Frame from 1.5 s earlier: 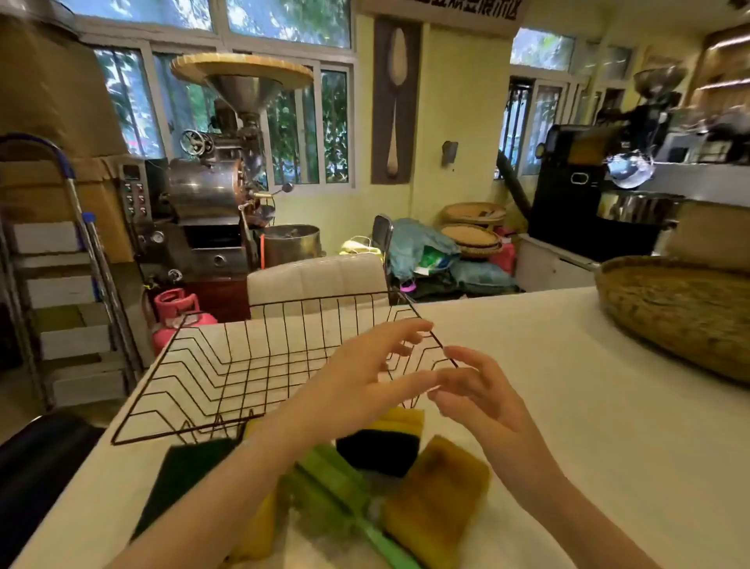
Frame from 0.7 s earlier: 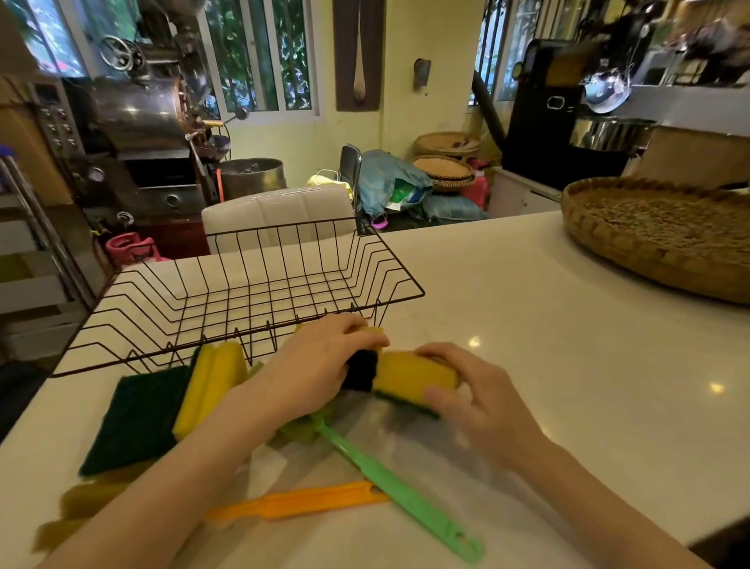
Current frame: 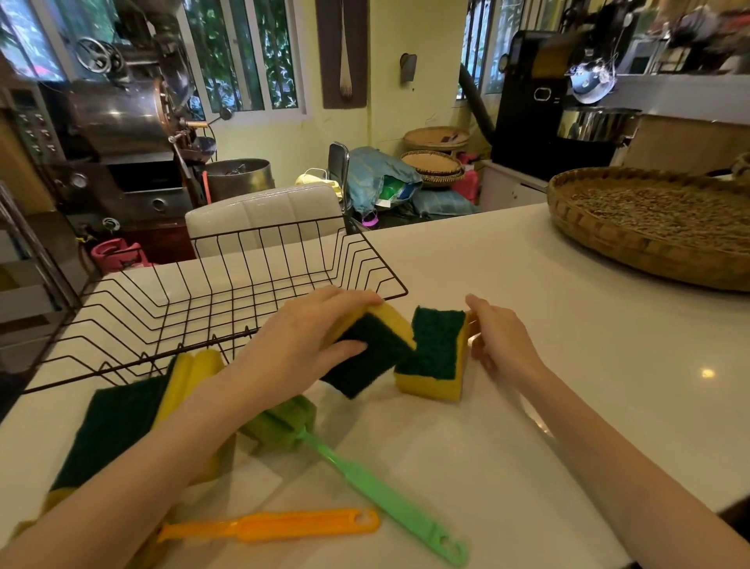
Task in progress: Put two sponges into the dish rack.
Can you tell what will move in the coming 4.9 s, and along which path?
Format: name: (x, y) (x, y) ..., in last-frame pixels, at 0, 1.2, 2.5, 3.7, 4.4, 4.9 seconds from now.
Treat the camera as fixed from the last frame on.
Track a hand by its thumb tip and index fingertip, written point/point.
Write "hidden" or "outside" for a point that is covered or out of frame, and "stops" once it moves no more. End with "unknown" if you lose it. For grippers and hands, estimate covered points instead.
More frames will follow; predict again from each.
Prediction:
yellow sponge with green scouring top: (368, 346) (386, 393) (229, 249) (171, 309) (172, 306) (161, 297)
yellow sponge with green scouring top: (432, 352) (461, 361) (314, 226) (219, 293) (222, 293) (213, 290)
left hand: (366, 338)/(386, 288) (410, 394)/(397, 370) (240, 268)/(246, 226) (175, 317)/(188, 285) (179, 314)/(192, 285) (193, 317)/(198, 305)
right hand: (466, 295)/(463, 326) (438, 339)/(439, 335) (321, 250)/(299, 203) (216, 309)/(196, 278) (215, 311)/(199, 282) (192, 315)/(187, 287)

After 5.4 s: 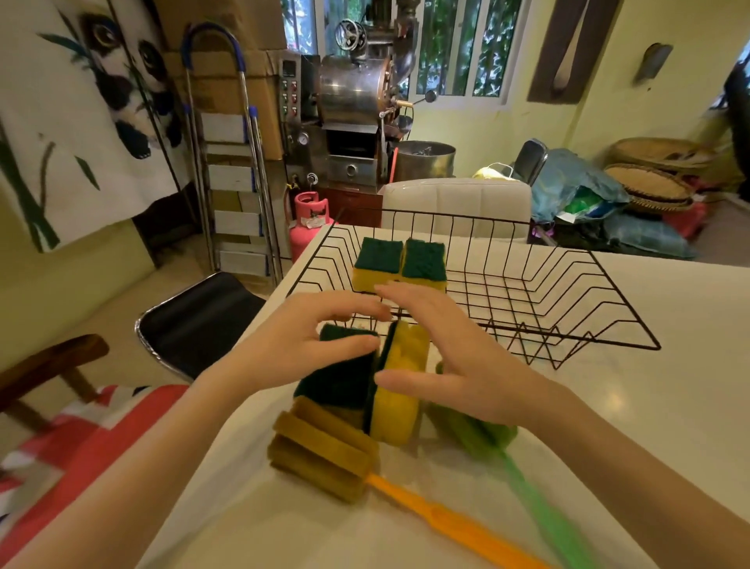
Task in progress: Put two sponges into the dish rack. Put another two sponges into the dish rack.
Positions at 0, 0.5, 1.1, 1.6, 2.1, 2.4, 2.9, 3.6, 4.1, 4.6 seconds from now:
yellow sponge with dark green scouring top: (337, 372) (339, 376) (309, 381) (310, 381) (310, 384) (312, 374) (425, 245) (486, 262) (475, 269) (481, 268)
yellow sponge with dark green scouring top: (398, 381) (403, 400) (383, 379) (393, 393) (393, 395) (403, 380) (504, 268) (541, 254) (522, 272) (522, 282)
left hand: (384, 339)/(402, 304) (353, 397)/(372, 352) (316, 415)/(342, 366) (316, 419)/(335, 366) (333, 433)/(340, 366) (309, 422)/(337, 344) (424, 289)/(436, 221) (489, 287)/(493, 249) (483, 290)/(487, 256) (491, 291)/(492, 262)
right hand: (369, 372)/(367, 278) (378, 438)/(366, 351) (371, 438)/(394, 374) (385, 446)/(401, 394) (378, 445)/(370, 361) (397, 435)/(382, 338) (512, 314)/(507, 221) (536, 274)/(551, 224) (521, 289)/(515, 244) (519, 301)/(507, 257)

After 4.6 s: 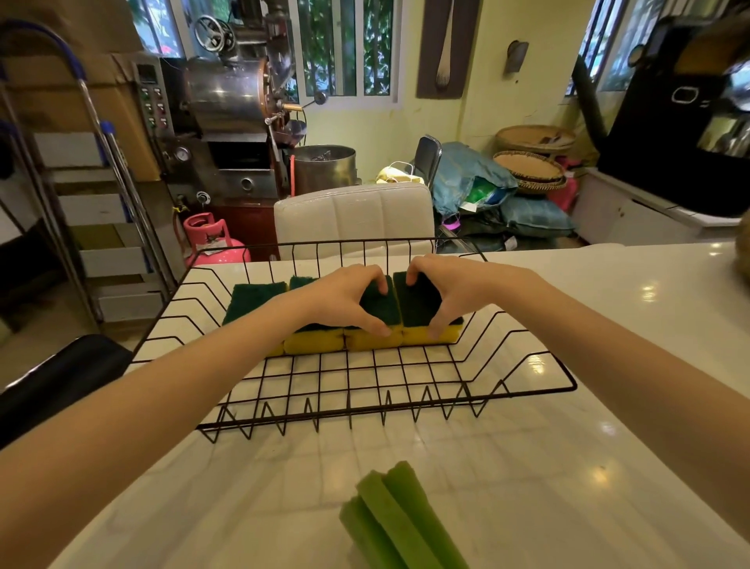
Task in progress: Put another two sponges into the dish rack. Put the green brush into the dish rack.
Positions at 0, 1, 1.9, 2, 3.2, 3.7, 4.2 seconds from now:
green sponge brush with green handle: (408, 530) (408, 530) (408, 530) (408, 530) (437, 385) (364, 325) (326, 354)
left hand: (392, 330)/(390, 293) (318, 333)/(338, 283) outside/(507, 434) outside/(526, 482) (397, 476)/(439, 380) (301, 359)/(317, 296) (267, 377)/(276, 334)
right hand: (426, 335)/(406, 282) (426, 334)/(404, 286) (448, 549)/(442, 390) outside/(458, 443) (529, 475)/(511, 462) (417, 347)/(402, 327) (363, 370)/(354, 365)

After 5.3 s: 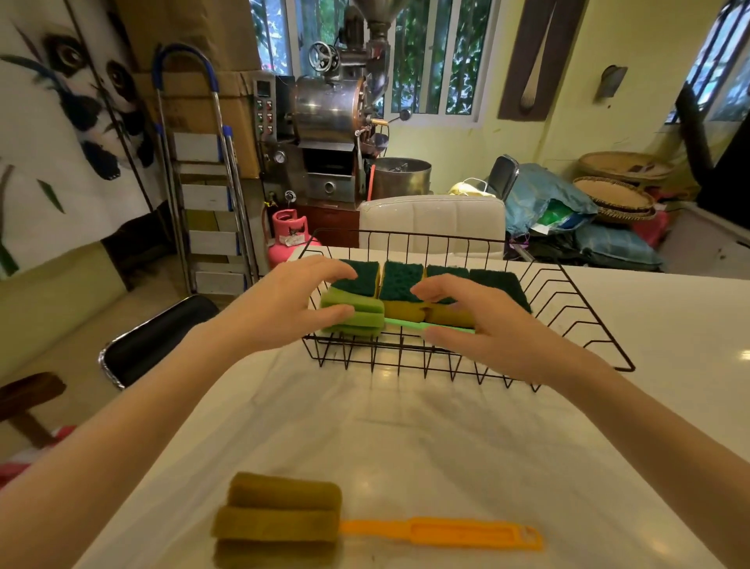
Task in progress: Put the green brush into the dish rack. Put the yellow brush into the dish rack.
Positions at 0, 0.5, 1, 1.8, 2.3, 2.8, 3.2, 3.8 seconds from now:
yellow sponge brush with orange handle: (369, 528) (369, 528) (369, 520) (448, 268) (522, 207) (469, 252) (453, 326) (446, 353)
left hand: (356, 307)/(365, 267) outside/(350, 412) (314, 562)/(350, 475) (417, 271)/(415, 189) (452, 190)/(457, 155) (421, 285)/(434, 280) (398, 330)/(408, 331) (394, 340)/(411, 342)
right hand: (419, 329)/(405, 288) (371, 567)/(337, 444) (390, 536)/(373, 513) (475, 279)/(449, 258) (503, 219)/(503, 202) (468, 283)/(467, 271) (496, 322)/(482, 286) (489, 351)/(481, 333)

